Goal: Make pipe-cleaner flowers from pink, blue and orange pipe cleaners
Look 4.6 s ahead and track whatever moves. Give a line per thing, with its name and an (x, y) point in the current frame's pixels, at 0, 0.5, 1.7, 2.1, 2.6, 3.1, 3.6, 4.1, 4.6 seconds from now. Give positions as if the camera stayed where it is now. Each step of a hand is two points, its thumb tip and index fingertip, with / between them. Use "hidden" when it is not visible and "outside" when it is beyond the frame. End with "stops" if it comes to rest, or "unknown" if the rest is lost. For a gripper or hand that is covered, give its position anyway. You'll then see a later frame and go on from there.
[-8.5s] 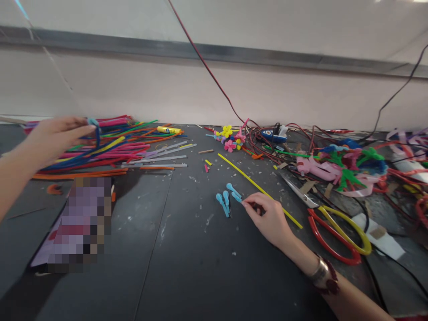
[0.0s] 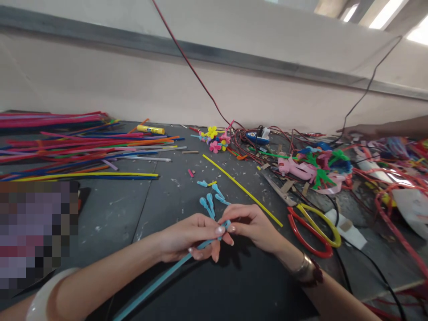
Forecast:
long light-blue pipe cleaner: (174, 269) (157, 268) (215, 226) (221, 214) (219, 217) (217, 220) (217, 220) (218, 219) (160, 247)
left hand: (228, 227)/(232, 247) (228, 231)/(226, 244) (225, 231)/(223, 235) (221, 220)/(225, 221) (218, 225)/(218, 229) (216, 221)/(219, 219) (217, 222)/(215, 226) (220, 221)/(215, 227) (220, 219)/(214, 227)
right hand: (227, 229)/(218, 224) (224, 222)/(225, 225) (220, 216)/(226, 222) (230, 210)/(229, 212) (223, 217)/(220, 221) (224, 223)/(221, 230) (224, 222)/(218, 230) (224, 220)/(219, 226) (225, 223)/(219, 216)

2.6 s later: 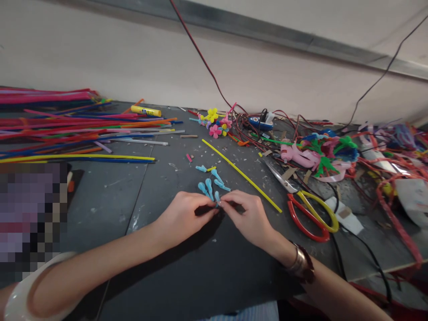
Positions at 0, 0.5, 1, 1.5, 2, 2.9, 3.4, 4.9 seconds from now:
long light-blue pipe cleaner: (217, 202) (215, 204) (215, 205) (216, 204) (154, 229) (167, 265) (222, 261) (236, 260)
left hand: (216, 210)/(216, 214) (214, 206)/(217, 203) (214, 206)/(213, 210) (217, 206)/(212, 211) (218, 203)/(212, 212) (218, 208)/(222, 207) (219, 204)/(215, 203) (216, 198)/(215, 200)
right hand: (221, 202)/(218, 206) (222, 208)/(219, 215) (222, 207)/(216, 214) (222, 204)/(217, 211) (223, 207)/(217, 200) (228, 201)/(224, 203) (218, 206)/(219, 212) (215, 212)/(214, 218)

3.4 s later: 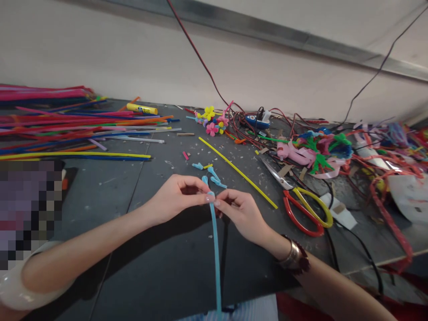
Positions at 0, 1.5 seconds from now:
long light-blue pipe cleaner: (217, 256) (231, 254)

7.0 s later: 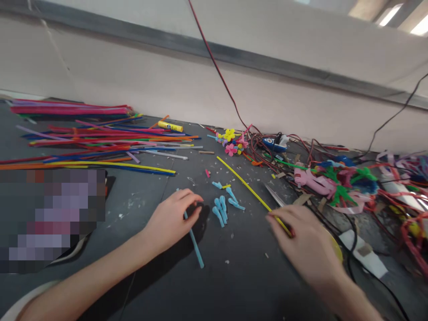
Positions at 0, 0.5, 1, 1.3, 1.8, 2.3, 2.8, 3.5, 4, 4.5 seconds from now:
long light-blue pipe cleaner: (193, 237) (205, 228) (205, 228) (205, 228) (205, 228) (205, 228) (205, 228) (205, 228) (211, 202) (218, 195)
light-blue pipe-cleaner petal: (219, 207) (219, 207) (219, 207) (218, 208) (220, 204) (217, 208) (219, 206) (220, 207) (225, 205) (230, 205)
left hand: (198, 207)/(202, 205) (213, 214)/(217, 207) (212, 215)/(215, 212) (211, 217)/(215, 214) (212, 218)/(217, 214) (212, 216)/(214, 215) (214, 211)/(213, 208) unknown

